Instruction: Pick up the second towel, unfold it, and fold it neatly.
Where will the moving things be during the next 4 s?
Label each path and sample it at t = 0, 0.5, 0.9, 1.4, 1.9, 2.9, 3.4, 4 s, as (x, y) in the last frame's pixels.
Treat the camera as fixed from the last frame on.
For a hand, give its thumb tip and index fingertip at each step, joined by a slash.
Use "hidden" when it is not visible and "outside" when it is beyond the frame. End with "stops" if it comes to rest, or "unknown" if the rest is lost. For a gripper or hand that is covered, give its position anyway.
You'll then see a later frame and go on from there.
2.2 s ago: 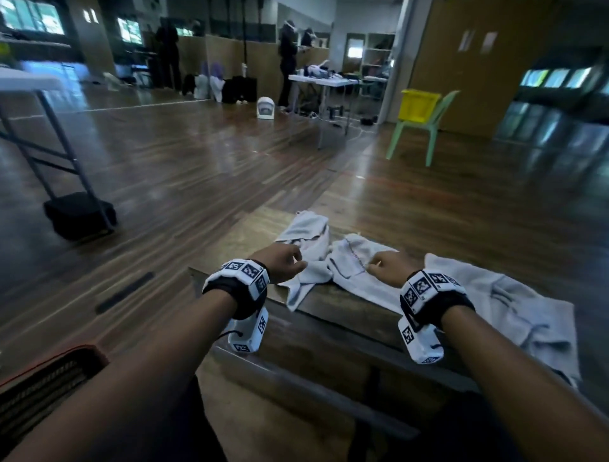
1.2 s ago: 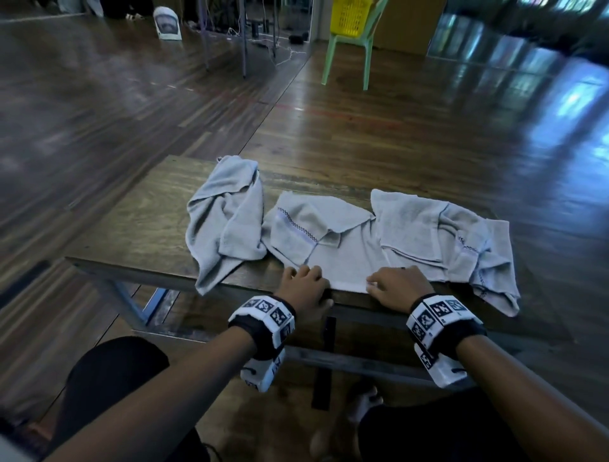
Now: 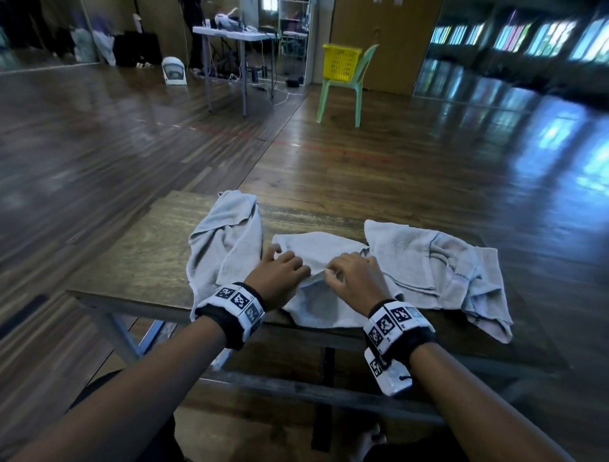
white towel with checkered stripe: (322, 276) (333, 260) (362, 222) (427, 27) (371, 155) (328, 292) (333, 282) (331, 284)
left hand: (286, 288)/(293, 283) (276, 200)/(263, 202) (188, 27)/(194, 37) unknown
right hand: (326, 271)/(327, 275) (439, 177)/(428, 186) outside unknown

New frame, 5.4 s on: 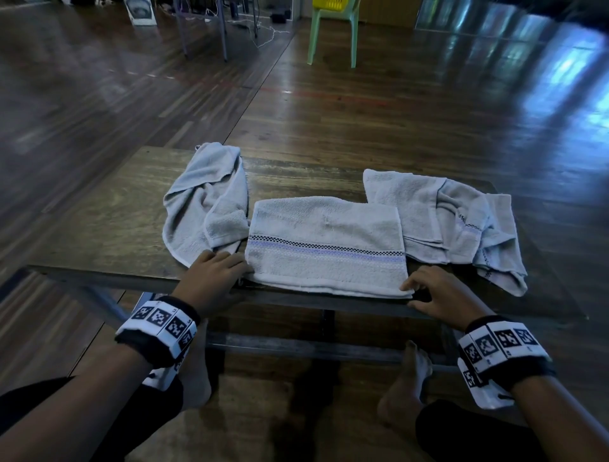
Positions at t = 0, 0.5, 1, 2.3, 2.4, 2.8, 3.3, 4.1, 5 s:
white towel with checkered stripe: (327, 246) (328, 245) (361, 260) (328, 286) (327, 286) (329, 263) (328, 266) (334, 263) (333, 263)
left hand: (241, 306)/(247, 279) (248, 277)/(245, 268) (200, 196)/(205, 190) (240, 305)/(246, 289) (245, 292)/(246, 282) (254, 244)/(263, 243) (242, 287)/(244, 281) (248, 259)/(249, 257) (244, 295)/(252, 282)
right hand: (409, 308)/(402, 293) (420, 292)/(415, 284) (557, 236)/(543, 227) (418, 304)/(412, 294) (415, 299)/(409, 289) (407, 261)/(401, 258) (417, 298)/(412, 289) (435, 268)/(429, 260) (424, 309)/(414, 296)

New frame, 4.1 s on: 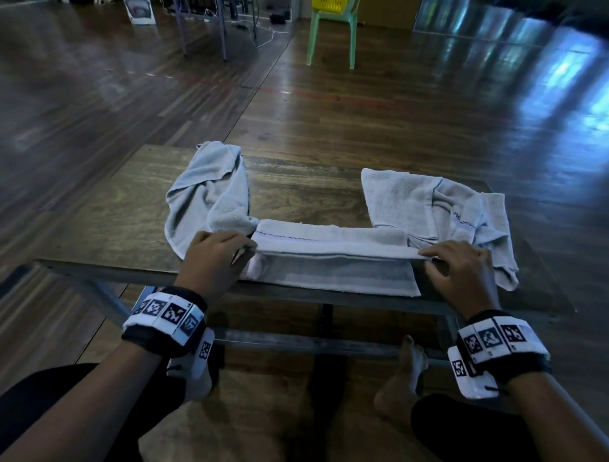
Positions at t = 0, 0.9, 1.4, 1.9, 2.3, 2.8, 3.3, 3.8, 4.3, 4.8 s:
white towel with checkered stripe: (333, 257) (332, 258) (336, 283) (330, 282) (331, 283) (332, 283) (330, 280) (325, 272) (330, 275) (322, 257)
left hand: (250, 253)/(251, 251) (245, 289)/(253, 276) (243, 238)/(241, 238) (257, 240)/(250, 247) (283, 248)/(286, 241) (280, 243)/(283, 242) (310, 274)/(313, 263) (315, 263)/(310, 237) (306, 283)/(305, 266) (310, 252)/(301, 228)
right hand: (430, 263)/(424, 254) (419, 303)/(410, 290) (442, 265)/(439, 260) (406, 258)/(404, 255) (401, 258)/(399, 250) (390, 252)/(390, 253) (352, 274)/(342, 259) (336, 265)/(340, 243) (389, 266)/(391, 246) (387, 267)/(382, 248)

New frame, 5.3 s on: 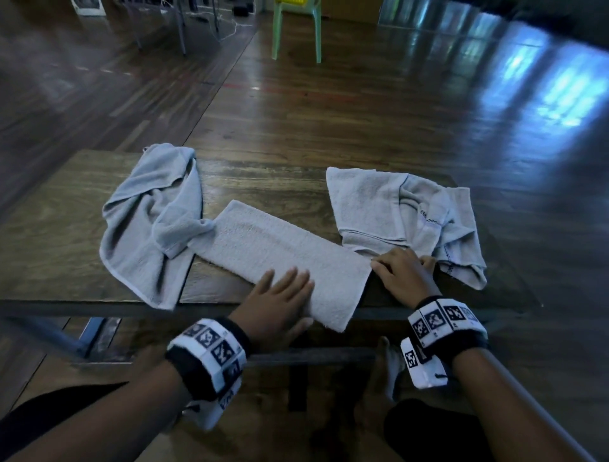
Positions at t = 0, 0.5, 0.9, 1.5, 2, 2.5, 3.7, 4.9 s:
white towel with checkered stripe: (281, 260) (282, 257) (283, 259) (334, 276) (321, 277) (309, 278) (294, 302) (297, 299)
left hand: (312, 317)/(312, 280) (324, 352)/(342, 309) (339, 331)/(341, 324) (362, 310)/(356, 302) (276, 270)/(272, 278) (256, 263)/(250, 272) (264, 263)/(264, 260) (266, 260)/(268, 260)
right hand: (374, 258)/(369, 260) (367, 261)/(368, 257) (364, 268)/(372, 271) (424, 247)/(413, 241) (343, 226)/(340, 223) (309, 224)/(309, 228) (328, 266)/(324, 259) (324, 256)/(326, 257)

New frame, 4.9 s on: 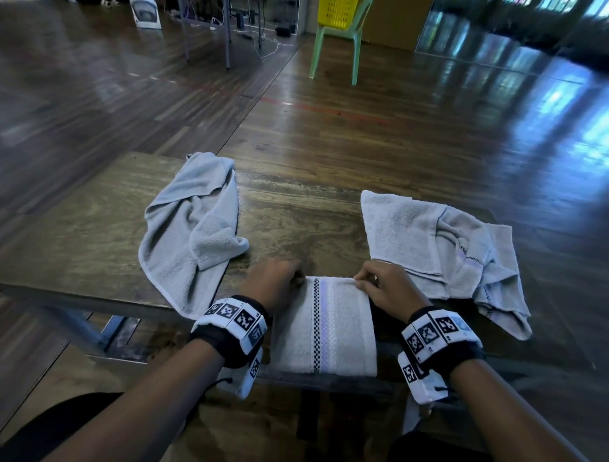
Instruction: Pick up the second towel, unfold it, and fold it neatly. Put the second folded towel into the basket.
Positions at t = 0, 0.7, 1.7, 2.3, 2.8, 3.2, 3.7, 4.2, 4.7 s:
white towel with checkered stripe: (324, 325) (329, 322) (321, 319) (325, 323) (319, 390) (309, 398) outside hidden outside
left hand: (297, 280)/(299, 280) (324, 311)/(321, 279) (284, 297)/(271, 305) (296, 305)/(289, 307) (272, 362)/(280, 349) (188, 353)/(199, 357) unknown
right hand: (356, 283)/(358, 284) (340, 298)/(345, 279) (357, 305)/(362, 315) (363, 317)/(361, 318) (371, 364)/(362, 355) (427, 344)/(401, 326) (6, 210)/outside unknown

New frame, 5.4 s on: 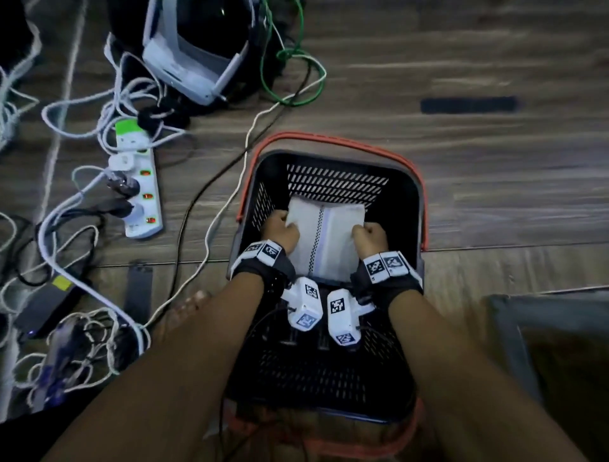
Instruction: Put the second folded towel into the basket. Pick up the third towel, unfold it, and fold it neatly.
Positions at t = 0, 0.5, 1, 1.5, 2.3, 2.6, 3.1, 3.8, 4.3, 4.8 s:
white towel with checkered stripe: (324, 238) (320, 239) (322, 241) (332, 247) (332, 247) (332, 247) (332, 247) (332, 247) hidden hidden
left hand: (293, 224)/(289, 216) (297, 225)/(290, 198) (311, 235)/(304, 210) (307, 262)/(295, 265) unknown
right hand: (357, 231)/(353, 230) (342, 231)/(359, 204) (332, 239)/(353, 216) (369, 273)/(375, 279) unknown

